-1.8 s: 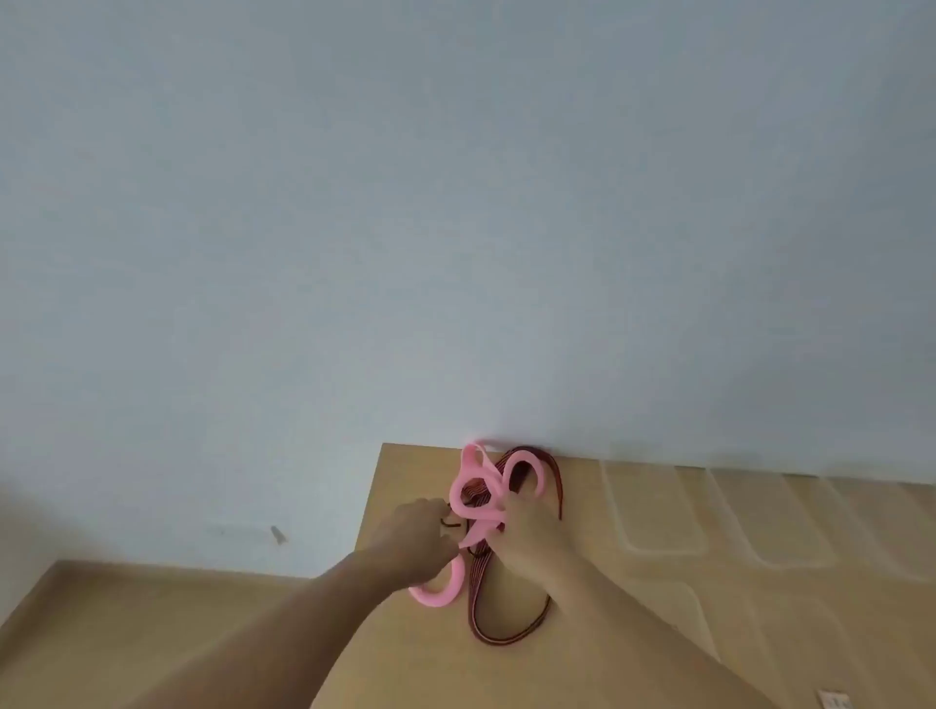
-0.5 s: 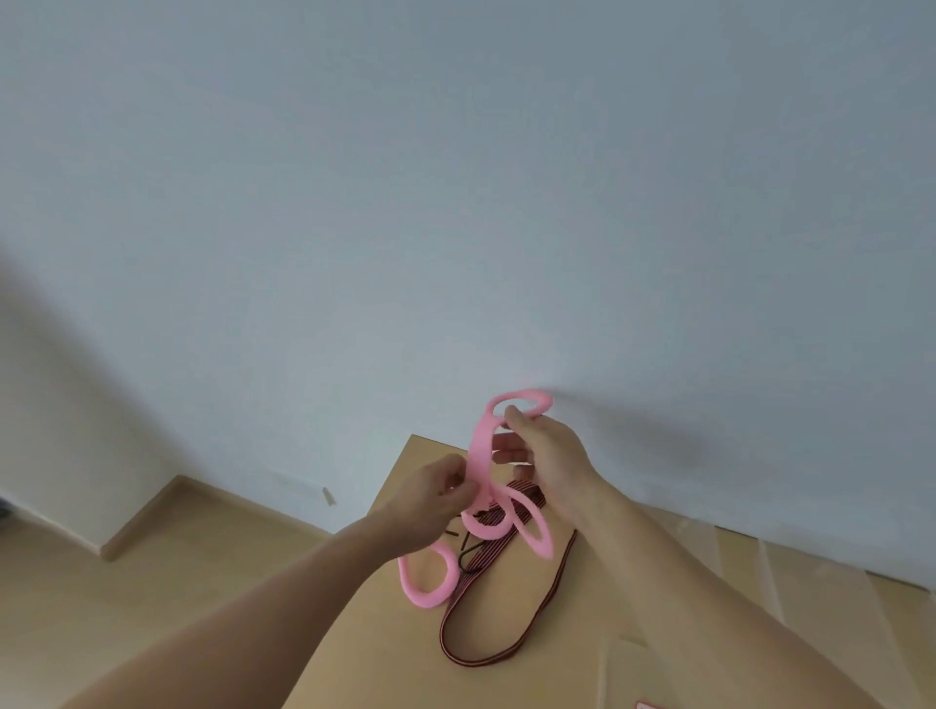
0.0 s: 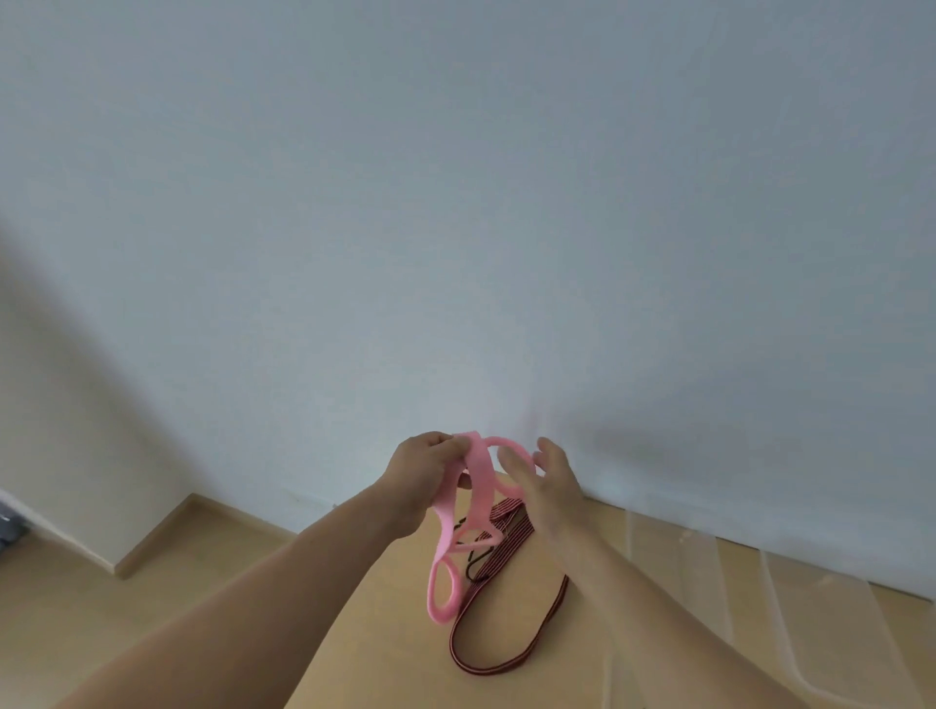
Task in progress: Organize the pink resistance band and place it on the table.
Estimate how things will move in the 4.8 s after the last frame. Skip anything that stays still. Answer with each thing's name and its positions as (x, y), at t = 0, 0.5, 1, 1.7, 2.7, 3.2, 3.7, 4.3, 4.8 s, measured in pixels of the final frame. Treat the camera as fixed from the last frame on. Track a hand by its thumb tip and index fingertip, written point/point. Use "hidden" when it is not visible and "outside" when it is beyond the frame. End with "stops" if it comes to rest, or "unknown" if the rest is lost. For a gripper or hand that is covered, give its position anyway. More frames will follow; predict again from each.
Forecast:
bunch of pink resistance bands: (468, 509) (463, 493) (449, 493) (447, 528) (371, 548) (466, 558) (713, 705) outside outside
left hand: (467, 442)/(471, 458) (455, 464)/(467, 432) (465, 412)/(470, 401) (514, 422)/(537, 415) (519, 387)/(506, 389) (531, 501)/(547, 500) (652, 608)/(660, 631) outside outside
right hand: (501, 449)/(531, 437) (516, 410)/(515, 428) (546, 411)/(543, 384) (615, 451)/(600, 441) (492, 485)/(503, 473) (619, 490)/(603, 491) (728, 535)/(707, 533) outside outside

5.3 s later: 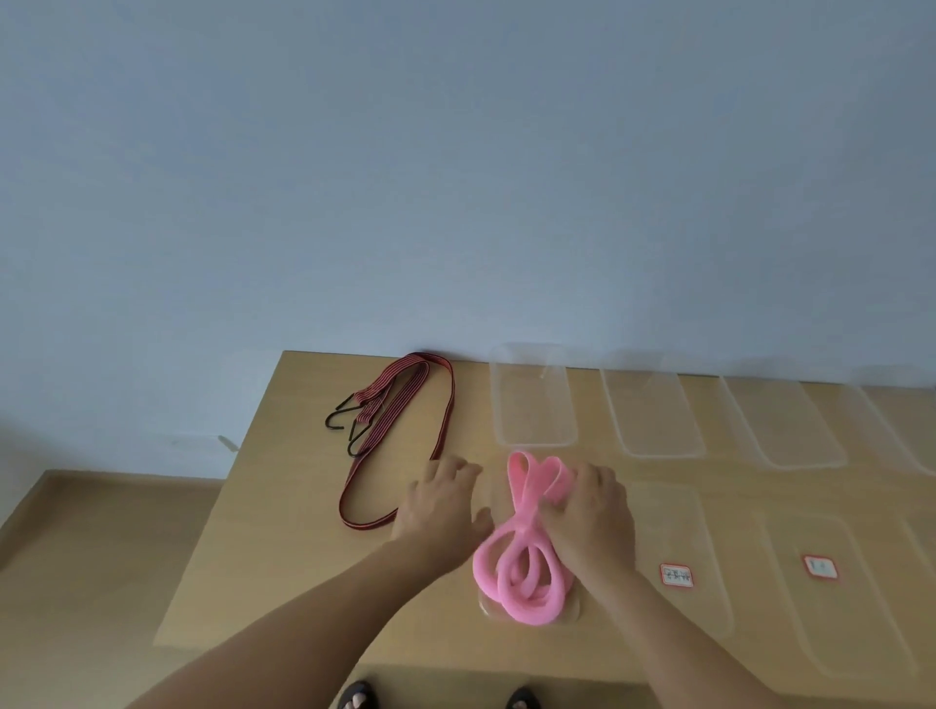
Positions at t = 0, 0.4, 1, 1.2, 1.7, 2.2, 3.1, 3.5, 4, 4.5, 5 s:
red striped strap with hooks: (393, 421) (400, 416) (418, 340) (418, 288) (473, 313) (549, 313) outside outside outside outside outside
left hand: (489, 504)/(479, 462) (368, 493)/(371, 488) (378, 264)/(394, 268) (337, 169)/(359, 165) (345, 252)/(358, 195) (548, 202)/(574, 220) outside outside outside outside outside
right hand: (552, 493)/(572, 474) (440, 482)/(438, 455) (393, 342)/(404, 331) (393, 335)/(401, 330) (431, 213)/(427, 211) (560, 283)/(572, 287) outside outside outside outside outside

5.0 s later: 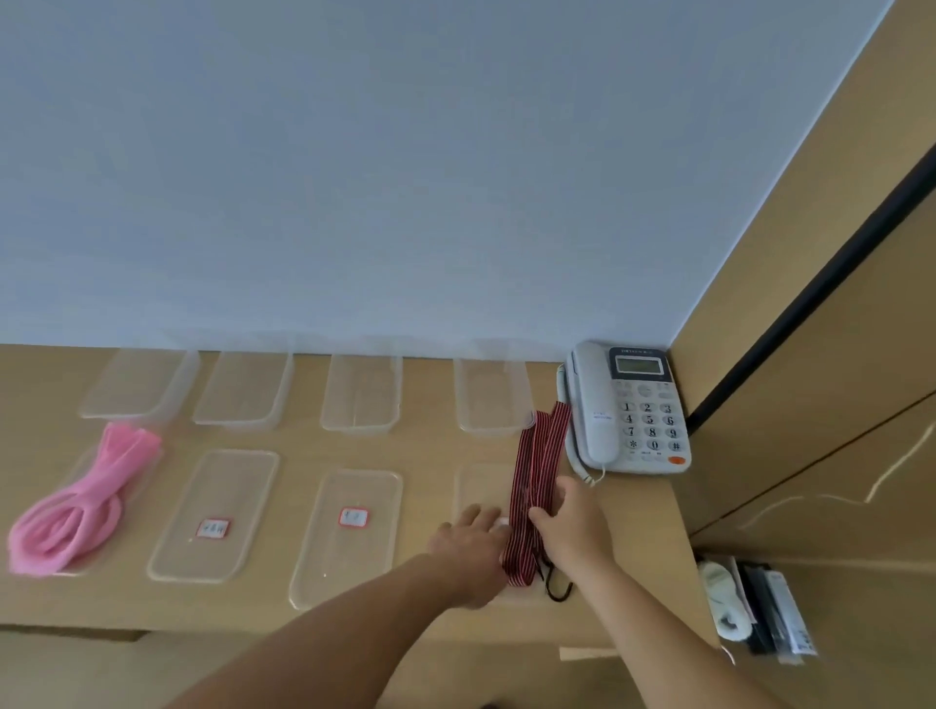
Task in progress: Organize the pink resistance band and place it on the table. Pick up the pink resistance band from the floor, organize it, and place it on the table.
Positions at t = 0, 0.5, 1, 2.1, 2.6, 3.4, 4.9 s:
left hand: (503, 564)/(506, 515) (318, 564)/(321, 504) outside outside outside outside outside
right hand: (531, 509)/(547, 484) (397, 520)/(429, 466) outside outside outside outside outside

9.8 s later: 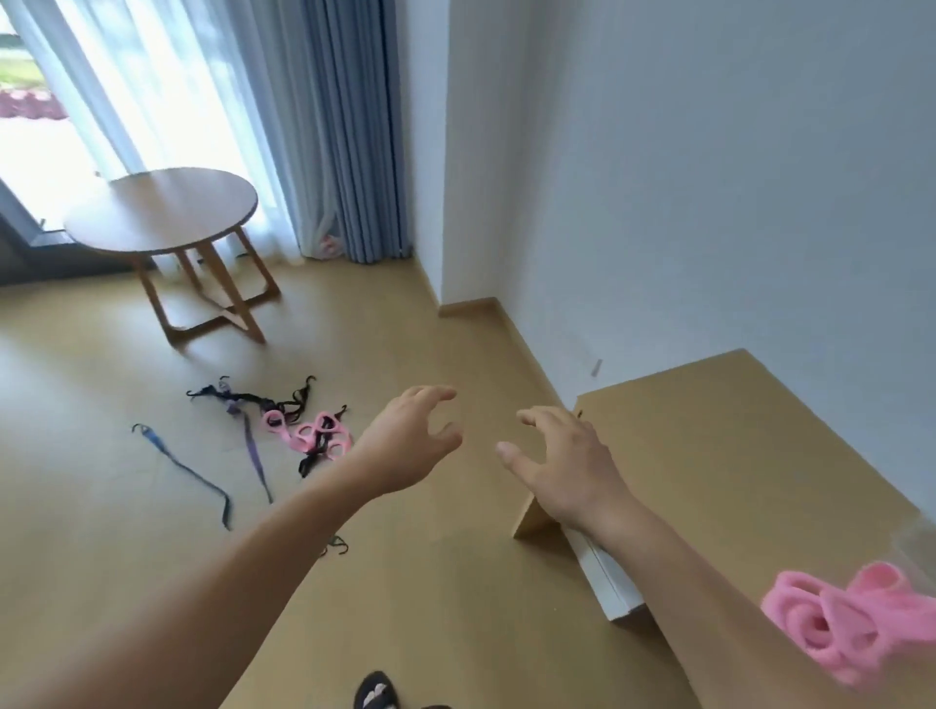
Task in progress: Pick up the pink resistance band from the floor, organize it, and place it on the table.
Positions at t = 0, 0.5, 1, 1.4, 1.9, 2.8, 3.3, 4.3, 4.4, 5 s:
pink figure-eight resistance band: (290, 431) (290, 431) (290, 431) (290, 431) (290, 431) (277, 397) (260, 324) (185, 214) (173, 207) (229, 224)
pink figure-eight resistance band: (333, 436) (333, 436) (333, 436) (333, 436) (329, 435) (326, 428) (305, 338) (262, 232) (259, 236) (326, 282)
left hand: (459, 423)/(454, 388) (231, 368)/(225, 339) (170, 328)/(161, 316) (208, 372)/(204, 371) (295, 434)/(295, 434) (276, 395)/(279, 394) (258, 312)/(254, 307) (197, 183)/(202, 187) (191, 181)/(185, 196) (261, 184)/(271, 181)
right hand: (500, 438)/(517, 407) (260, 369)/(276, 340) (207, 311)/(208, 303) (214, 352)/(227, 349) (314, 432)/(319, 432) (312, 403)/(312, 408) (289, 309)/(290, 299) (217, 184)/(217, 171) (209, 178)/(210, 172) (280, 197)/(289, 190)

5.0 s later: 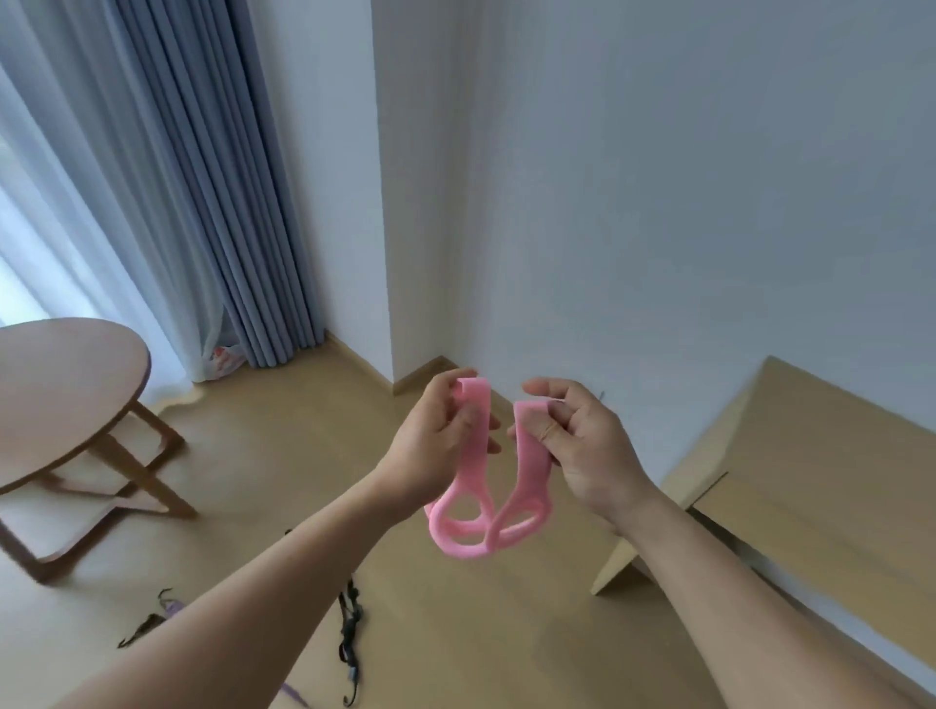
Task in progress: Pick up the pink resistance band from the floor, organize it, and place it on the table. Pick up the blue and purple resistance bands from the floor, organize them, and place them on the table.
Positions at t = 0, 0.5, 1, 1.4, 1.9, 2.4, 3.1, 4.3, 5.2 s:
pink figure-eight resistance band: (465, 471) (794, 476) outside outside outside outside outside hidden hidden
pink figure-eight resistance band: (526, 471) (794, 536) outside outside outside outside outside hidden hidden
left hand: (476, 396)/(485, 388) (823, 418)/(832, 419) outside outside outside outside outside (617, 633)/(562, 582) outside
right hand: (525, 409)/(523, 394) (907, 474)/(874, 461) outside outside outside outside outside (686, 593)/(649, 543) (363, 661)/(351, 645)

